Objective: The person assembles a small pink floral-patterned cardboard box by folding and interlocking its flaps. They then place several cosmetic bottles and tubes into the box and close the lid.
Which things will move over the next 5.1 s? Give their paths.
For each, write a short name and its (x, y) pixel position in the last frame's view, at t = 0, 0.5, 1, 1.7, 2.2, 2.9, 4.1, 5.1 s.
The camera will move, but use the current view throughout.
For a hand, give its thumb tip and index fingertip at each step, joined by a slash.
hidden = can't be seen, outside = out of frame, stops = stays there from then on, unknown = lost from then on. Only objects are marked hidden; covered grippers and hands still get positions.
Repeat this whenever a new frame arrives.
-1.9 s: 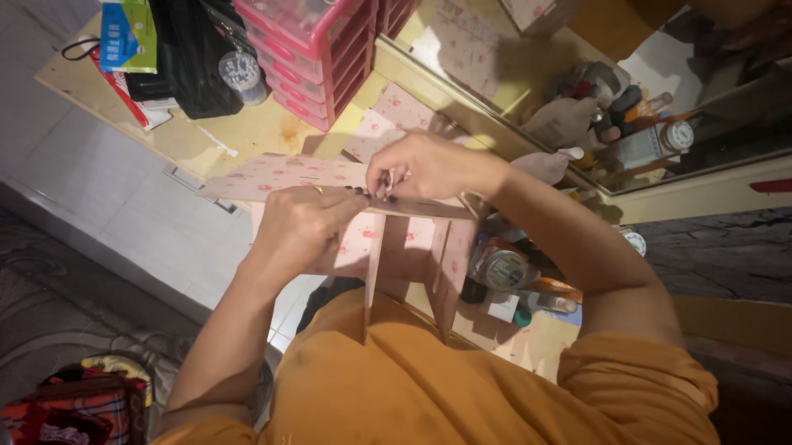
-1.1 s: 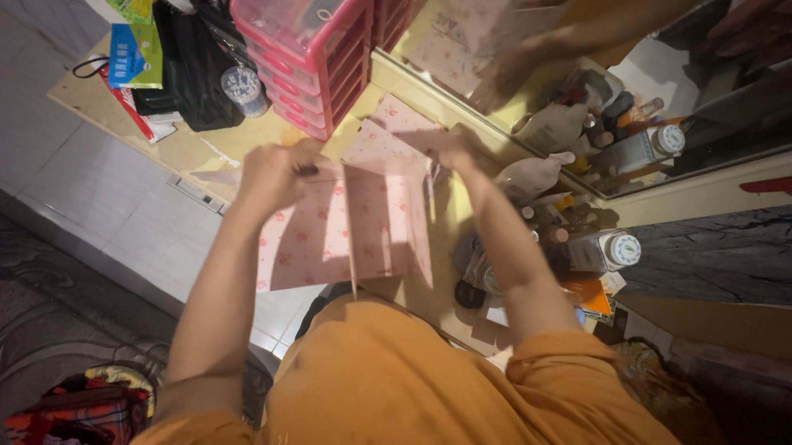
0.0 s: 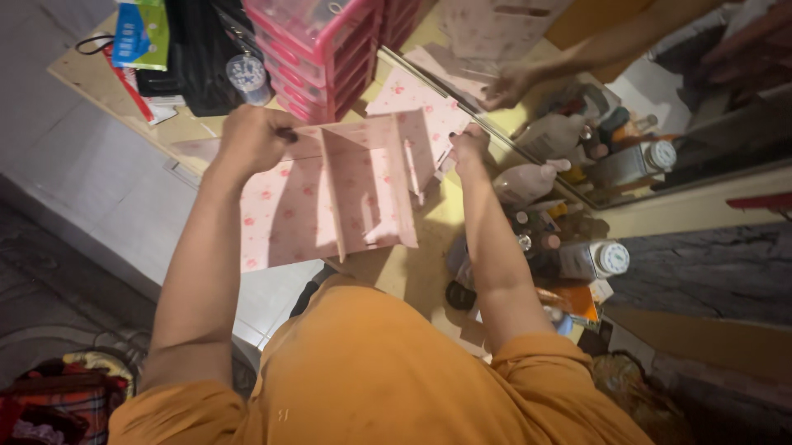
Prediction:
pink floral slotted organizer box: (324, 189) (325, 185) (380, 168) (355, 185) (348, 231) (348, 231) (364, 153) (361, 152)
square pink floral tabbed panel: (418, 117) (435, 108) (547, 64) (404, 159) (257, 190) (268, 211) (234, 184) (240, 179)
left hand: (290, 136)/(299, 125) (282, 126)/(296, 114) (362, 99)/(374, 91) (334, 106)/(353, 91) (313, 170)/(308, 161) (262, 193)/(265, 192) (281, 175)/(286, 170) (283, 173)/(284, 172)
right hand: (451, 137)/(456, 129) (470, 109)/(472, 96) (578, 72)/(582, 65) (522, 134)/(535, 122) (410, 172)/(423, 156) (373, 234)/(377, 231) (388, 213)/(389, 203) (384, 211)/(384, 203)

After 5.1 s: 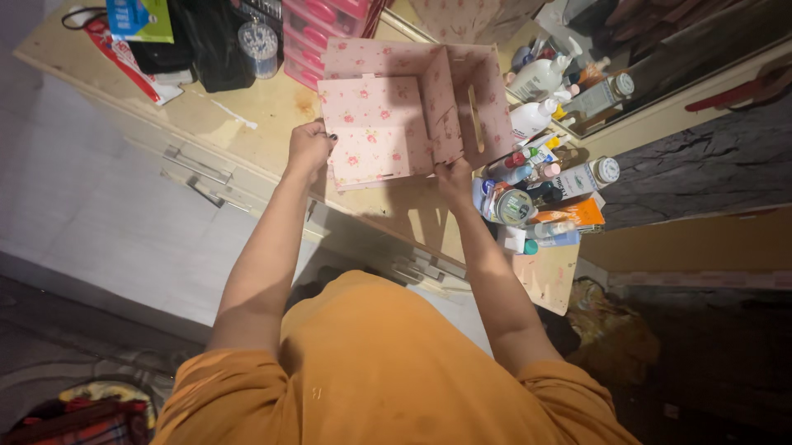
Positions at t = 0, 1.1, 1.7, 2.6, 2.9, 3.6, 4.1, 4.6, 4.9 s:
left hand: (335, 140)/(338, 139) (331, 137)/(335, 133) (328, 133)/(329, 128) (332, 136)/(335, 126) (331, 133)/(333, 126) (341, 127)/(335, 124) (346, 130)/(332, 123) (347, 126)/(334, 119) (348, 122)/(334, 114)
right hand: (439, 163)/(436, 156) (439, 164)/(437, 154) (437, 158)/(437, 155) (435, 162)/(437, 159) (438, 164)/(436, 154) (437, 169)/(436, 160) (438, 167)/(436, 156) (434, 170)/(440, 155) (424, 171)/(437, 155)

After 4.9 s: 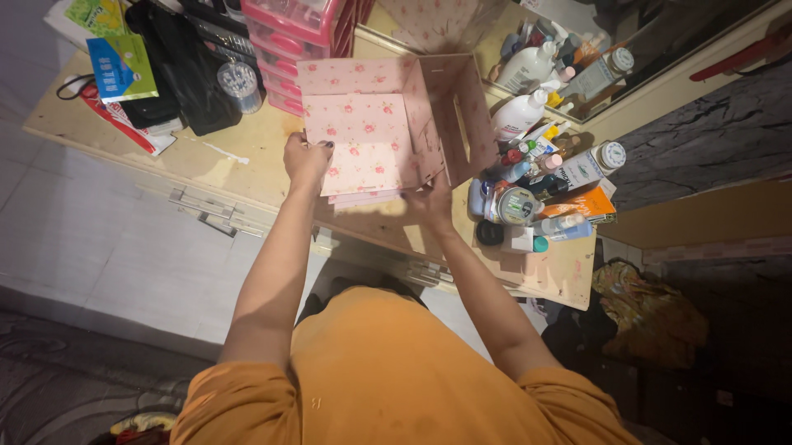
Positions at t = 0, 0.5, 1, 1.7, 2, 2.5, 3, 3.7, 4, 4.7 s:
pink floral slotted organizer box: (412, 117) (404, 109) (397, 106) (389, 104) (386, 104) (391, 103) (374, 106) (393, 135) (402, 155) (406, 179)
square pink floral tabbed panel: (359, 143) (355, 140) (355, 139) (344, 141) (342, 141) (367, 139) (351, 134) (370, 159) (368, 178) (374, 208)
left hand: (330, 143)/(317, 137) (333, 125)/(293, 85) (320, 120)/(291, 83) (400, 179)/(401, 152) (402, 173)/(401, 148) (315, 129)/(292, 101) (307, 113)/(285, 100) (314, 130)/(314, 123) (314, 156)/(316, 141) (338, 178)/(327, 167)
right hand: (409, 181)/(421, 163) (416, 178)/(420, 158) (419, 173)/(420, 160) (419, 159)/(422, 160) (416, 159)/(422, 164) (461, 100)/(453, 90) outside (377, 19)/(370, 22) (364, 71)/(354, 71) (351, 148)/(343, 151)

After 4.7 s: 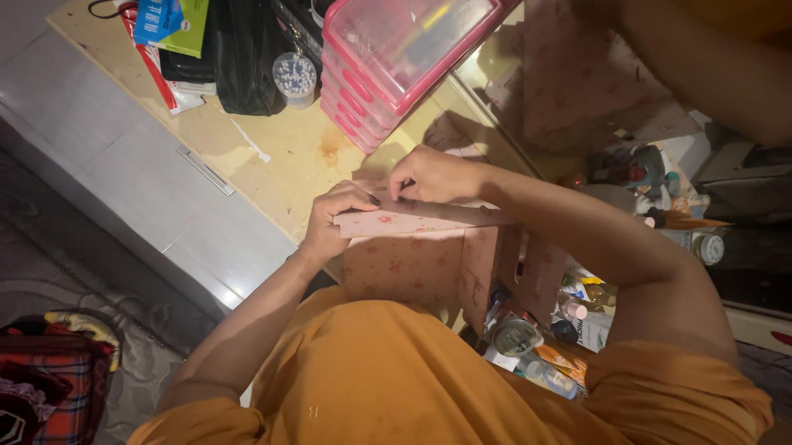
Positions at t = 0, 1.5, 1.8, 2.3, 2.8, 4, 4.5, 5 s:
pink floral slotted organizer box: (445, 253) (446, 245) (449, 244) (449, 251) (449, 253) (447, 229) (460, 209) (454, 208)
square pink floral tabbed panel: (402, 269) (396, 247) (400, 253) (403, 258) (403, 258) (403, 233) (420, 220) (419, 235)
left hand: (380, 225)/(374, 209) (365, 197)/(364, 180) (363, 205)/(367, 187) (368, 213)/(373, 188) (362, 213)/(373, 188) (364, 193)/(360, 177) (371, 178)/(368, 162) (377, 175)/(380, 167)
right hand: (403, 198)/(395, 198) (408, 179)/(395, 181) (422, 176)/(398, 184) (439, 193)/(430, 193) (448, 193)/(432, 195) (477, 162)/(465, 149) (510, 248)/(544, 231) (478, 284)/(501, 266)

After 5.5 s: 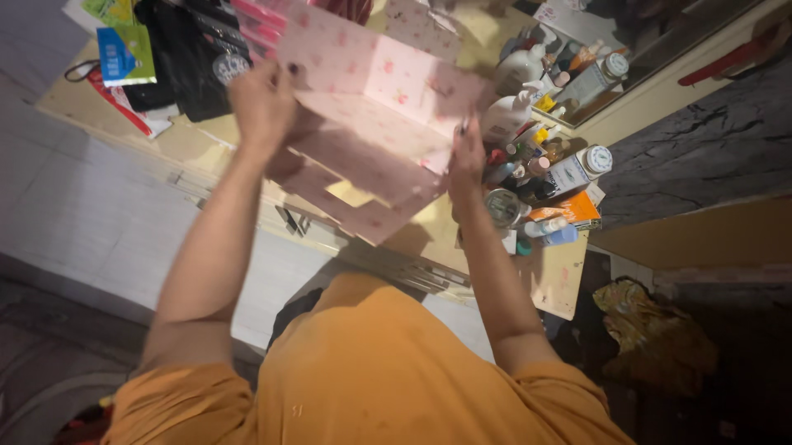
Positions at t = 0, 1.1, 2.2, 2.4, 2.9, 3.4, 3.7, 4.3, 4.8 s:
pink floral slotted organizer box: (377, 124) (335, 131) (348, 140) (354, 142) (333, 141) (337, 159) stops
square pink floral tabbed panel: (371, 133) (313, 144) (317, 99) (324, 93) (305, 80) hidden hidden hidden hidden
pink floral slotted panel with curved edge: hidden (416, 93) (429, 89) (445, 71) outside (312, 52) (312, 60) (326, 71) (307, 72)
left hand: (287, 66)/(281, 78) (221, 102)/(219, 111) (236, 99)/(236, 108) (247, 95)/(243, 100) (241, 64)/(228, 60) (246, 78)/(241, 73) (246, 83)/(240, 79) (287, 112)/(258, 78) (282, 131)/(231, 70)
right hand: (458, 134)/(470, 108) (432, 141)/(424, 116) (466, 83)/(453, 71) (493, 64)/(482, 42) (507, 12)/outside (385, 48)/(373, 27) (383, 57)/(371, 33) (405, 64)/(401, 31) (378, 79)/(377, 48)

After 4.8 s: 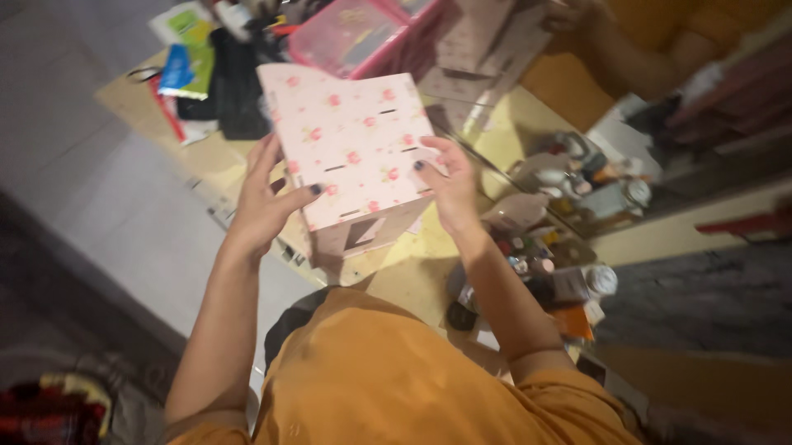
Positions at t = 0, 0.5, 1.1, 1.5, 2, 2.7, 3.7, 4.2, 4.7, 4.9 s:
pink floral slotted panel with curved edge: (353, 146) (350, 144) (351, 147) (353, 147) (355, 151) (355, 157) (351, 154) (354, 159) stops
left hand: (314, 195)/(285, 129) (309, 195)/(278, 131) (309, 198)/(279, 132) (307, 198)/(276, 135) (309, 194)/(289, 147) (315, 189)/(292, 150) (321, 189)/(275, 125) (310, 161)/(267, 106) (296, 154)/(257, 92) (290, 152)/(259, 88)
right hand: (416, 168)/(422, 142) (419, 163)/(419, 147) (424, 170)/(425, 152) (419, 173)/(420, 147) (416, 174)/(418, 140) (421, 177)/(419, 142) (417, 171)/(420, 141) (407, 140)/(416, 110) (395, 99)/(387, 87) (345, 20)/(335, 18)

